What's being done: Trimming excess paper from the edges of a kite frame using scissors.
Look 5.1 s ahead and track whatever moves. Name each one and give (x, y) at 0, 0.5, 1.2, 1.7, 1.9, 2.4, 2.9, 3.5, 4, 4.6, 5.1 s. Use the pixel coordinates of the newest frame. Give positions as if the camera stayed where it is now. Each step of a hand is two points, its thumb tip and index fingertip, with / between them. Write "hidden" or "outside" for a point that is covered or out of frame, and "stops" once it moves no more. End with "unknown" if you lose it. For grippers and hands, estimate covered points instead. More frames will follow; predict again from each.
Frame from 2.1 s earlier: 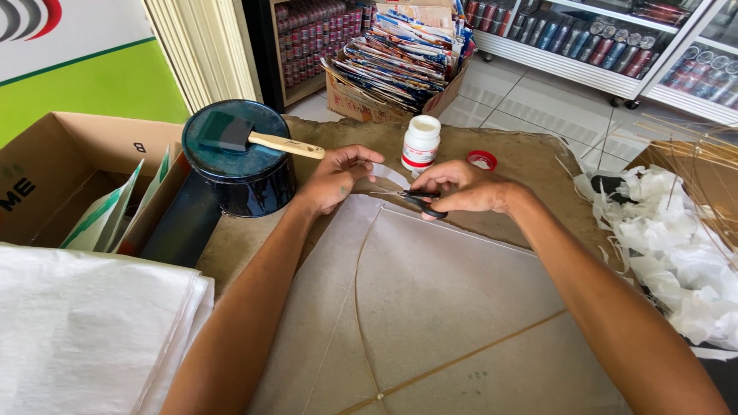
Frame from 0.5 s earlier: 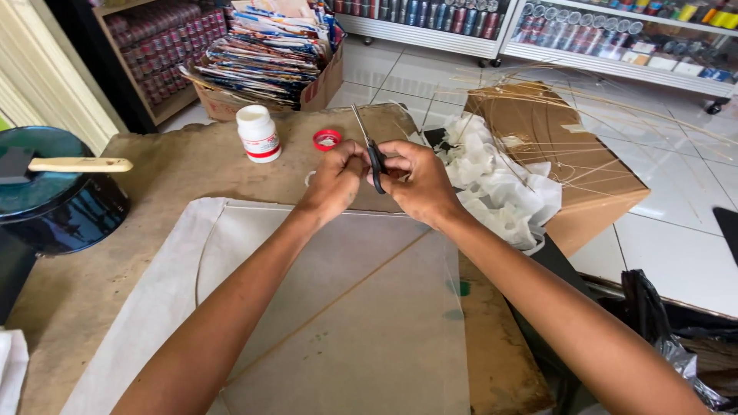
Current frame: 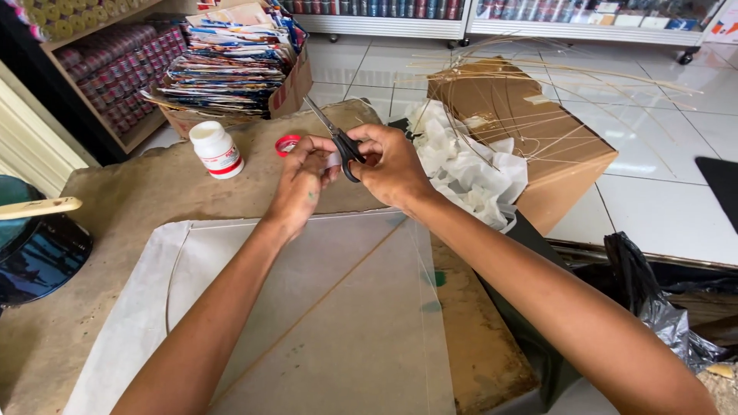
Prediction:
black-handled scissors: (341, 142) (341, 144) (351, 138) (348, 144) (353, 138) (353, 138) (355, 138) (360, 142) (362, 132) (373, 110) (376, 110)
thin white paper strip: (332, 160) (334, 179) (339, 180) (324, 170) (343, 169) (341, 158) (340, 159) (347, 164) (351, 171) hidden hidden
left hand: (323, 160)/(338, 150) (324, 156)/(335, 146) (320, 159)/(340, 157) (326, 153)/(336, 137) (324, 154)/(337, 141) (316, 147)/(322, 147) (338, 156)/(341, 137) (347, 143)/(344, 143) (359, 148)/(351, 138) (378, 143)/(378, 145) (392, 139)/(394, 128)
right hand: (347, 167)/(343, 136) (344, 167)/(341, 136) (355, 163)/(351, 137) (349, 167)/(346, 141) (355, 164)/(351, 137) (353, 165)/(347, 137) (354, 165)/(350, 136) (358, 167)/(356, 140) (362, 160)/(358, 134) (373, 140)/(369, 117) (378, 137)/(374, 114)

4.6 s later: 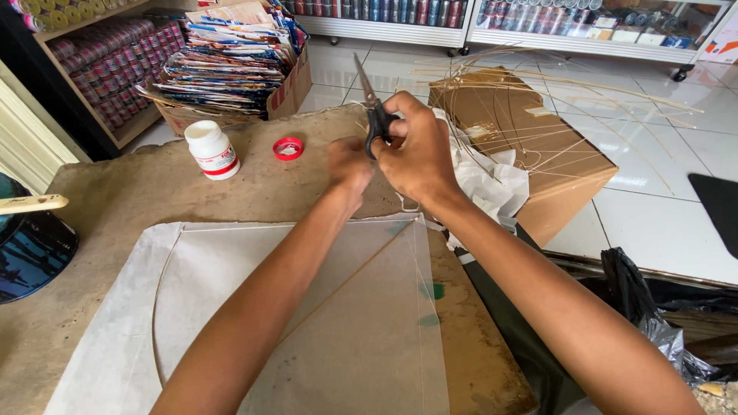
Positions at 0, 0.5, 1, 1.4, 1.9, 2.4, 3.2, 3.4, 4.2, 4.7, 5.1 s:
black-handled scissors: (375, 113) (378, 113) (360, 139) (319, 201) (321, 208) (314, 204) (329, 186) (338, 190) (347, 185) (363, 170) (362, 172)
white paper kite with bamboo frame: (300, 323) (300, 323) (300, 323) (300, 323) (287, 347) (287, 347) (268, 345) (273, 344) (267, 342) stops
left hand: (377, 147)/(377, 149) (392, 144)/(395, 132) (354, 184)/(359, 168) (249, 229)/(259, 220) (170, 265)/(165, 262) (199, 241)/(205, 237) (289, 212)/(297, 216) (301, 212)/(308, 218) (322, 219)/(328, 222) (321, 199)/(321, 188) (331, 205)/(331, 199)
right hand: (373, 144)/(370, 121) (378, 141)/(375, 117) (358, 164)/(360, 146) (325, 221)/(319, 199) (326, 229)/(317, 202) (322, 226)/(313, 202) (332, 208)/(326, 187) (338, 210)/(333, 192) (355, 211)/(347, 190) (369, 193)/(369, 168) (369, 195)/(368, 167)

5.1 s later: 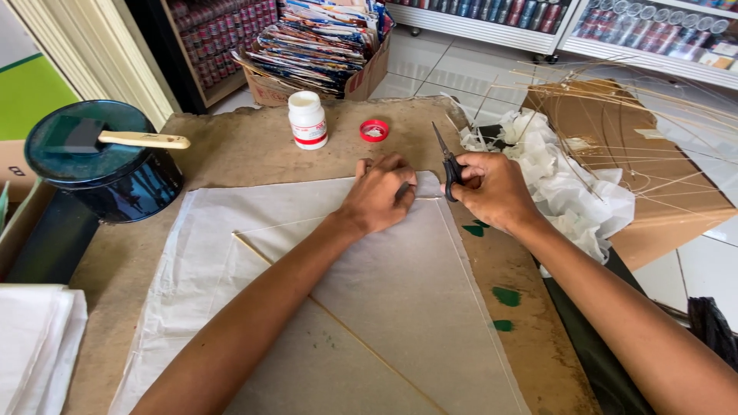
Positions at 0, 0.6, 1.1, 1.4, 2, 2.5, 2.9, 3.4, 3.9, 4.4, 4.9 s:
white paper kite with bamboo frame: (329, 305) (323, 300) (324, 296) (323, 295) (322, 298) (326, 300) (332, 300) (336, 300) (340, 303) (334, 291) (334, 292)
left hand: (412, 192)/(412, 187) (417, 189)/(415, 172) (417, 188)/(426, 169) (414, 189)/(427, 169) (409, 184)/(418, 163) (396, 202)/(387, 171) (398, 188)/(387, 167) (391, 181)/(384, 163) (316, 165)/(307, 172) (319, 157)/(311, 166) (319, 166)/(312, 165)
right hand: (453, 189)/(456, 162) (454, 190)/(453, 166) (439, 184)/(444, 162) (436, 187)/(443, 161) (441, 181)/(442, 155) (447, 181)/(449, 154) (454, 178)/(458, 153) stops

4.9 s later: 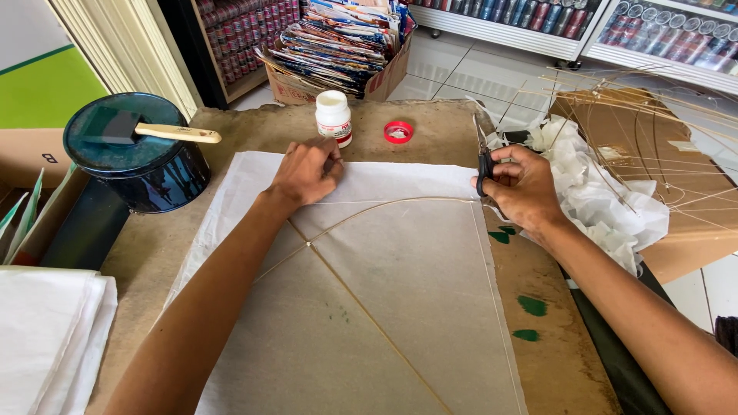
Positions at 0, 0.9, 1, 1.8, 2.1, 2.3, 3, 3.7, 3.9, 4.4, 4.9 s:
black-handled scissors: (483, 161) (482, 161) (481, 160) (488, 161) (490, 162) (486, 165) (488, 173) (481, 181) (494, 185) (495, 200) (487, 204)
white paper kite with bamboo frame: (352, 292) (349, 291) (349, 291) (346, 292) (343, 293) (335, 293) (335, 289) stops
left hand: (341, 166)/(334, 164) (337, 161)/(334, 160) (337, 160)/(334, 160) (340, 165)/(336, 160) (368, 170)/(359, 162) (406, 174)/(396, 162) (431, 171)/(425, 170) (439, 172)/(435, 166) stops
right hand: (482, 184)/(486, 157) (482, 181)/(488, 156) (482, 182)/(487, 155) (485, 188)/(487, 161) (492, 184)/(493, 157) (489, 189)/(492, 161) (497, 194)/(495, 171) (494, 205)/(484, 179) (506, 210)/(501, 183) (512, 223)/(504, 197) (504, 227)/(496, 203)

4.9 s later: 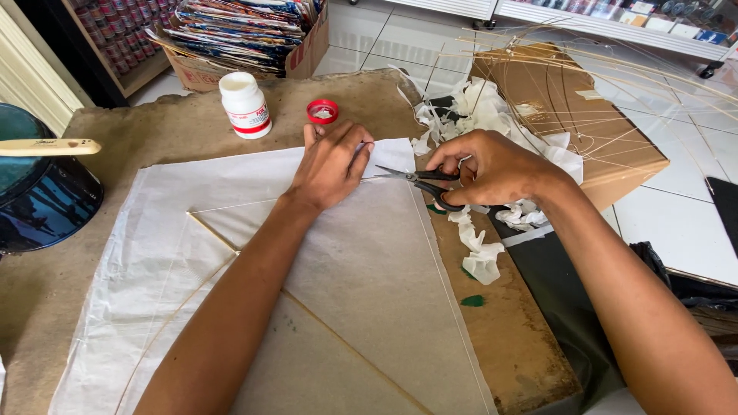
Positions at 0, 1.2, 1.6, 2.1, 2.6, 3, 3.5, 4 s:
black-handled scissors: (422, 180) (460, 170) (445, 168) (446, 170) (444, 170) (442, 170) stops
right hand: (441, 201)/(431, 178) (475, 183)/(462, 163) (461, 180)/(451, 160) (460, 183)/(444, 158) (459, 183)/(445, 157) (460, 183)/(442, 156) (462, 186)/(446, 159) (459, 180)/(443, 155)

